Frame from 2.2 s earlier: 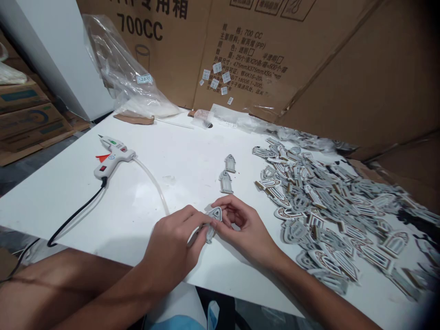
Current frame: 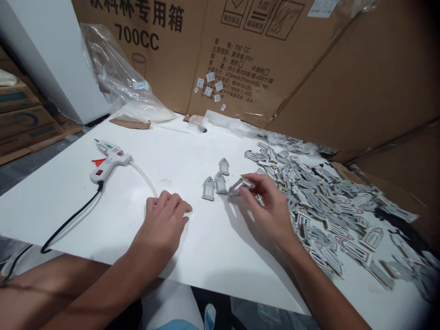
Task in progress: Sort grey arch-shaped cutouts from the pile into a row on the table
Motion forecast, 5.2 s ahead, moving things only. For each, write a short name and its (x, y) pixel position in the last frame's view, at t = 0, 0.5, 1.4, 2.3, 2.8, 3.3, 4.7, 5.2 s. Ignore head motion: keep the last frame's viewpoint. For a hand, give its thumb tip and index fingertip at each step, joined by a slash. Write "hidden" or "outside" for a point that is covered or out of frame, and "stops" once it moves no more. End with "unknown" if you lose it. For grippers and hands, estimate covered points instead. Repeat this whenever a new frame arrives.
grey arch-shaped cutout: (239, 188) (201, 221) (205, 225) (198, 225) (196, 223) (201, 222) (200, 225) (199, 225)
left hand: (182, 213)/(190, 213) (185, 213)/(190, 217) (200, 220)/(204, 222) (195, 212)/(201, 212) (184, 209)/(191, 207) (201, 216)/(203, 212) (195, 221)/(201, 225) (195, 220)/(200, 226)
right hand: (242, 186)/(241, 179) (209, 217)/(212, 210) (213, 224)/(205, 219) (202, 241)/(204, 223) (207, 231)/(204, 222) (206, 222)/(206, 216) (205, 234)/(208, 222) (206, 235)/(207, 223)

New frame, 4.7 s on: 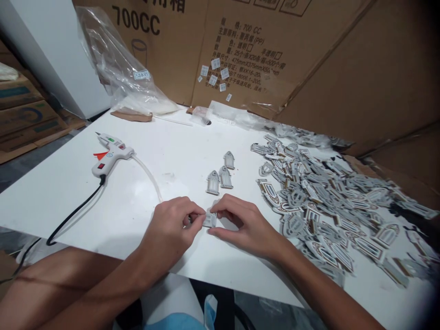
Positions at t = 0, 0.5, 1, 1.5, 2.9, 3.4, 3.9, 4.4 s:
grey arch-shaped cutout: (205, 220) (204, 221) (219, 206) (225, 182) stops
grey arch-shaped cutout: hidden hidden hidden (267, 187) (202, 233) (203, 233) (204, 232) (210, 228)
left hand: (199, 216)/(206, 220) (199, 215)/(205, 221) (202, 212)/(200, 212) (179, 204)/(178, 195) (199, 217)/(206, 217) (197, 225)/(197, 241) (199, 228)/(200, 238) (209, 245)/(208, 226)
right hand: (210, 229)/(213, 217) (211, 230)/(212, 218) (225, 216)/(232, 209) (255, 181)/(264, 179) (209, 225)/(199, 213) (208, 229)/(200, 214) (209, 230)/(198, 214) (213, 225)/(201, 208)

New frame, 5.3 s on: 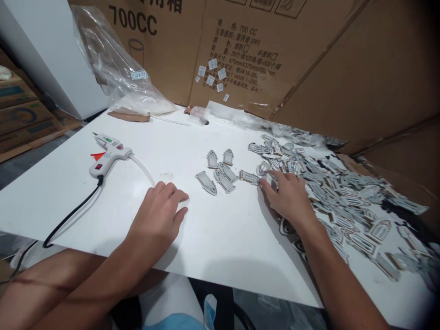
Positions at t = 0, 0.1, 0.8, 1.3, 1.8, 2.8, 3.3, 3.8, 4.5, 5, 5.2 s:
grey arch-shaped cutout: (250, 178) (250, 178) (251, 178) (246, 190) (230, 215) (211, 230) (209, 227) (210, 226) (213, 225) (207, 204) (207, 204)
left hand: (182, 205)/(187, 201) (181, 206)/(187, 203) (190, 203)/(194, 205) (186, 195)/(187, 202) (180, 192)/(187, 193) (202, 214)/(212, 216) (203, 225)/(211, 235) (205, 228)/(211, 232) (207, 234)/(210, 225) (189, 207)/(190, 202) (180, 204)/(179, 203)
right hand: (263, 179)/(268, 173) (265, 179)/(264, 178) (264, 180)/(252, 170) (244, 182)/(252, 194) (230, 199)/(233, 199) (213, 238)/(205, 213) (211, 242)/(205, 213) (210, 242)/(205, 212) (209, 244)/(201, 209) (224, 202)/(219, 190) (259, 177)/(258, 162)

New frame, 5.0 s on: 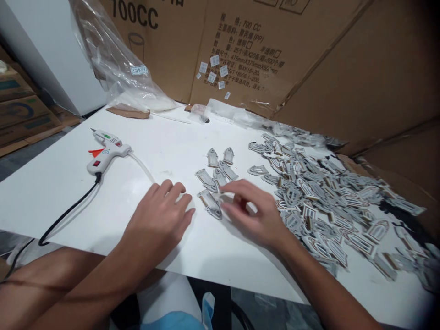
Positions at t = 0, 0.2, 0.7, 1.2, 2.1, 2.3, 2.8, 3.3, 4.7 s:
grey arch-shaped cutout: (258, 171) (258, 171) (257, 175) (254, 180) (206, 232) (208, 230) (207, 228) (207, 222) hidden
left hand: (189, 205)/(190, 201) (179, 203)/(178, 201) (179, 200)/(186, 204) (183, 202)/(189, 204) (193, 217)/(197, 224) (196, 229)/(194, 239) (198, 232)/(196, 234) (201, 229)/(194, 228) (196, 221)/(198, 222)
right hand: (225, 201)/(220, 189) (260, 176)/(258, 161) (258, 177)/(253, 173) (246, 180)/(250, 179) (209, 245)/(206, 232) (211, 240)/(214, 232) (210, 239)/(212, 234) (211, 240)/(213, 236) (248, 182)/(247, 183)

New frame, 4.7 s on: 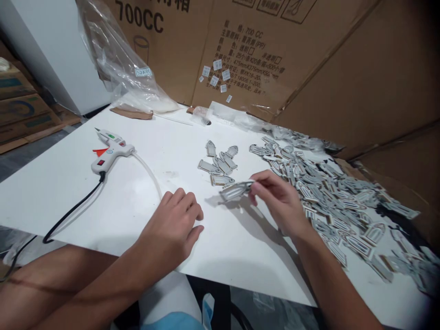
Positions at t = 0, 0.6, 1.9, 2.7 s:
grey arch-shaped cutout: (236, 191) (211, 217) (209, 219) (214, 215)
left hand: (199, 221)/(201, 222) (200, 213)/(204, 216) (208, 220)/(205, 221) (204, 218)/(208, 217)
right hand: (250, 183)/(249, 184) (219, 217)/(222, 218) (220, 217)/(222, 220) (215, 216)/(212, 216)

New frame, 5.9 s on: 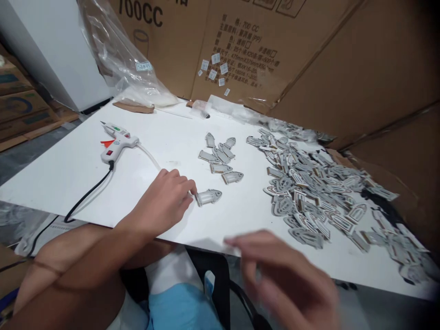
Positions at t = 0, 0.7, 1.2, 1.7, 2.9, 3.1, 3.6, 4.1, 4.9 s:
grey arch-shaped cutout: (208, 196) (221, 192) (225, 194) (230, 168) stops
grey arch-shaped cutout: hidden (284, 223) (259, 225) (211, 203) (203, 196) (203, 197) (199, 198) (214, 172) (216, 172)
left hand: (189, 195)/(194, 198) (207, 199)/(214, 197) (206, 205)/(211, 211) (203, 180)/(206, 183) (192, 195)/(195, 202) (192, 194)/(195, 202) (195, 195)/(192, 198) (190, 188)/(192, 184) (191, 190)/(196, 197)
right hand: (247, 267)/(241, 248) (273, 214)/(277, 218) (262, 230)/(267, 239) (217, 212)/(220, 214) (208, 204)/(201, 188) (209, 204)/(201, 190) (211, 204)/(202, 201) (219, 180)/(219, 180) (258, 168)/(257, 171)

